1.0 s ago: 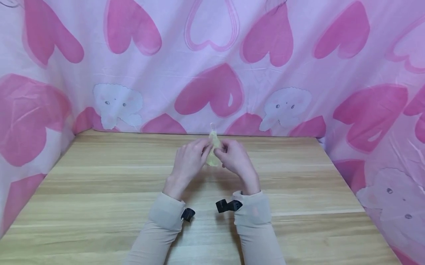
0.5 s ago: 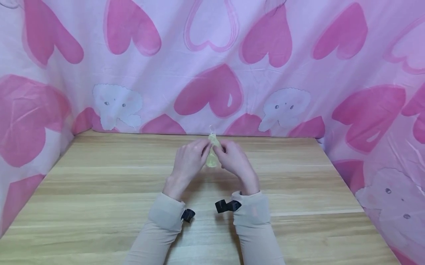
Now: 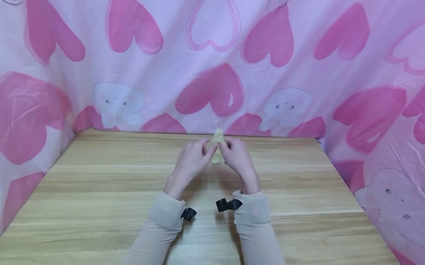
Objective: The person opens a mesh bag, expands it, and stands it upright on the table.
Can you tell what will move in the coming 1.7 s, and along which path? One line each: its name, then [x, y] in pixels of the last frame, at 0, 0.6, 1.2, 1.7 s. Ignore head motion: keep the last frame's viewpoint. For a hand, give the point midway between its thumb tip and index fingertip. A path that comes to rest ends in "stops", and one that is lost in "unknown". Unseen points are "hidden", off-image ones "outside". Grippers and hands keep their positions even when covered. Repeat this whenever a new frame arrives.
small yellow mesh drawstring bag: [217, 146] [216, 143] [220, 131] [219, 130]
left hand: [215, 144] [212, 145] [222, 152] [212, 149]

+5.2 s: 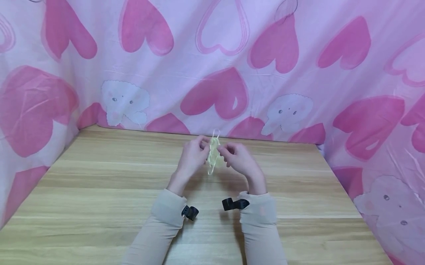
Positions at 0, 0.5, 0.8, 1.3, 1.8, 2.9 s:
small yellow mesh drawstring bag: [214, 152] [217, 157] [218, 159] [221, 160] [220, 158] [206, 165]
left hand: [210, 144] [212, 149] [214, 155] [221, 160] [213, 162] [207, 169]
right hand: [219, 153] [226, 156] [226, 156] [228, 156] [235, 156] [217, 152]

